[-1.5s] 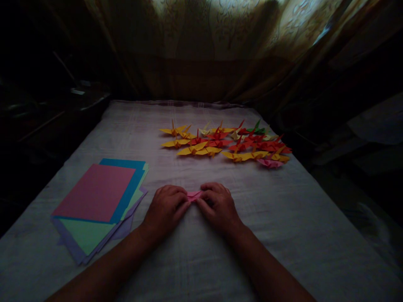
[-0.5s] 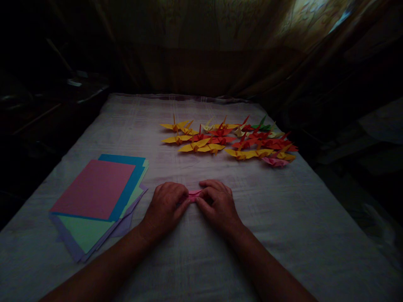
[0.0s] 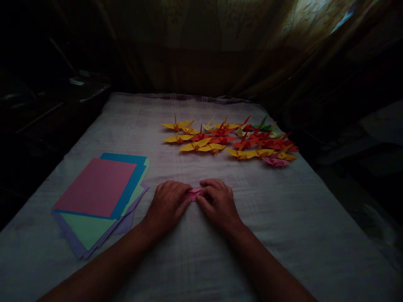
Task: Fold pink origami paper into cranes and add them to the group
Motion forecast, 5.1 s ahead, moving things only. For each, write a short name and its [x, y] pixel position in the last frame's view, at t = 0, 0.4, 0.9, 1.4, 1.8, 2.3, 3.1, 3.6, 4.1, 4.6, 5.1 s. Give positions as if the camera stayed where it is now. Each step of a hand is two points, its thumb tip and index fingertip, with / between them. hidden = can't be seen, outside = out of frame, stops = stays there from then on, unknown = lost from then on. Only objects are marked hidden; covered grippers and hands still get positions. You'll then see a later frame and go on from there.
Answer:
partly folded pink origami crane: [195, 195] [196, 195] [196, 195] [196, 193] [198, 195] [195, 194] [195, 194] [193, 194] [194, 194] [195, 194] [189, 177]
left hand: [191, 198]/[192, 194] [190, 198]/[193, 196] [191, 197]/[192, 196] [191, 197]/[192, 196] [188, 197]/[192, 195] [184, 198]/[191, 195] [192, 199]/[195, 196] [190, 191]/[189, 194] [189, 194]/[190, 193] [193, 195]/[191, 196] [186, 181]/[184, 182]
right hand: [200, 196]/[200, 197] [201, 196]/[201, 200] [201, 195]/[201, 199] [198, 194]/[201, 195] [208, 195]/[206, 193] [205, 194]/[198, 189] [199, 197]/[196, 192] [199, 189]/[196, 188] [201, 191]/[198, 191] [200, 191]/[198, 195] [205, 183]/[204, 175]

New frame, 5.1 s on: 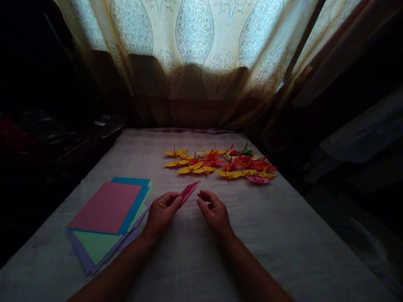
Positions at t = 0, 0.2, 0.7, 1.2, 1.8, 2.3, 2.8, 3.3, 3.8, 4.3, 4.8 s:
partly folded pink origami crane: [186, 194] [189, 195] [191, 198] [190, 205] [188, 209] [187, 214] [193, 214] [198, 209] [197, 208] [200, 205] [197, 208]
left hand: [184, 197]/[183, 199] [188, 200]/[187, 200] [191, 204]/[184, 203] [193, 208]/[187, 206] [193, 209]/[188, 207] [192, 213]/[186, 213] [187, 218]/[190, 200] [184, 223]/[199, 214] stops
right hand: [199, 199]/[199, 193] [187, 206]/[187, 202] [189, 205]/[189, 207] [194, 203]/[193, 211] [191, 205]/[191, 213] [190, 209]/[188, 205] [200, 200]/[199, 204] [201, 199]/[208, 184] [202, 194]/[206, 183] [199, 204]/[205, 187] [202, 196]/[206, 183]

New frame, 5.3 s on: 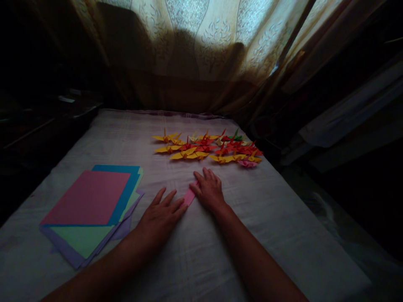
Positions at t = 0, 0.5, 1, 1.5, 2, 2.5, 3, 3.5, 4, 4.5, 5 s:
left hand: [174, 215]/[188, 208] [175, 215]/[185, 210] [171, 196]/[173, 186] [184, 217]/[186, 200] [179, 216]/[186, 200] [177, 209]/[184, 201] [185, 216]/[188, 202] [190, 224]/[191, 211] [174, 198]/[180, 200] [179, 201]/[182, 195] [184, 210]/[185, 204]
right hand: [191, 184]/[194, 173] [196, 183]/[193, 180] [197, 199]/[197, 199] [194, 202]/[193, 203] [188, 194]/[182, 192] [188, 193]/[183, 188] [186, 187]/[185, 185] [185, 185]/[178, 180] [201, 194]/[195, 192] [196, 204]/[193, 201] [190, 204]/[185, 202]

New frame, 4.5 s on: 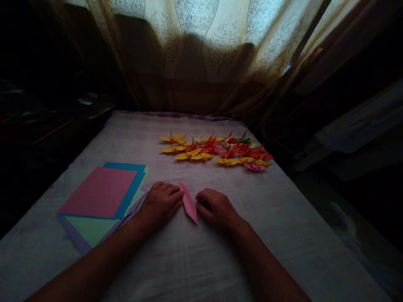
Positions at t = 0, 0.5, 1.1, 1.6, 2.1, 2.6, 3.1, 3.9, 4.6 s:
left hand: [182, 201]/[185, 195] [186, 210]/[188, 205] [184, 199]/[183, 199] [185, 200]/[187, 198] [185, 196]/[182, 199] [184, 196]/[182, 195] [185, 196]/[190, 189] stops
right hand: [199, 205]/[195, 202] [192, 205]/[188, 202] [193, 198]/[192, 201] [194, 197]/[193, 201] [192, 194]/[193, 197] [192, 194]/[193, 197] [191, 193]/[192, 194] stops

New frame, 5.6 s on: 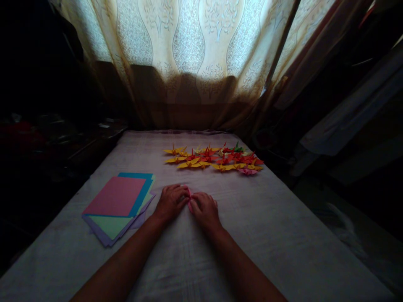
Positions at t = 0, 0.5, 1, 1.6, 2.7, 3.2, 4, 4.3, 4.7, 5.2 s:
partly folded pink origami crane: [189, 199] [189, 195] [189, 198] [193, 202] [196, 191] [192, 199] [182, 206] stops
left hand: [187, 199]/[189, 196] [186, 198]/[189, 194] [187, 196]/[191, 191] [186, 194]/[184, 195] [192, 196]/[190, 197] [182, 198]/[186, 198] [179, 215]/[181, 214] [180, 210]/[180, 212] [180, 208]/[177, 213] [179, 208]/[176, 213]
right hand: [192, 201]/[190, 198] [190, 199]/[190, 196] [192, 199]/[190, 198] [202, 197]/[198, 192] [194, 197]/[192, 198] [194, 200]/[188, 196] [187, 215]/[183, 215] [186, 210]/[185, 212] stops

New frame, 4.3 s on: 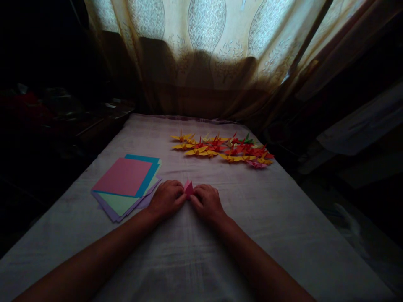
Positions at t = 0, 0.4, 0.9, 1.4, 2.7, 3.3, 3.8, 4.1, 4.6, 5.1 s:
left hand: [186, 196]/[185, 198] [186, 194]/[182, 197] [184, 193]/[181, 198] [186, 194]/[182, 198] [185, 195]/[182, 196] [186, 195]/[182, 193] [186, 197]/[189, 189] [186, 198]/[191, 190] [188, 195]/[193, 193] [191, 194]/[191, 200]
right hand: [191, 195]/[190, 198] [190, 192]/[193, 197] [190, 194]/[192, 196] [191, 194]/[189, 194] [189, 197]/[190, 195] [190, 195]/[190, 191] [195, 193]/[194, 188] [196, 192]/[196, 187] [197, 193]/[199, 182] [195, 193]/[196, 182]

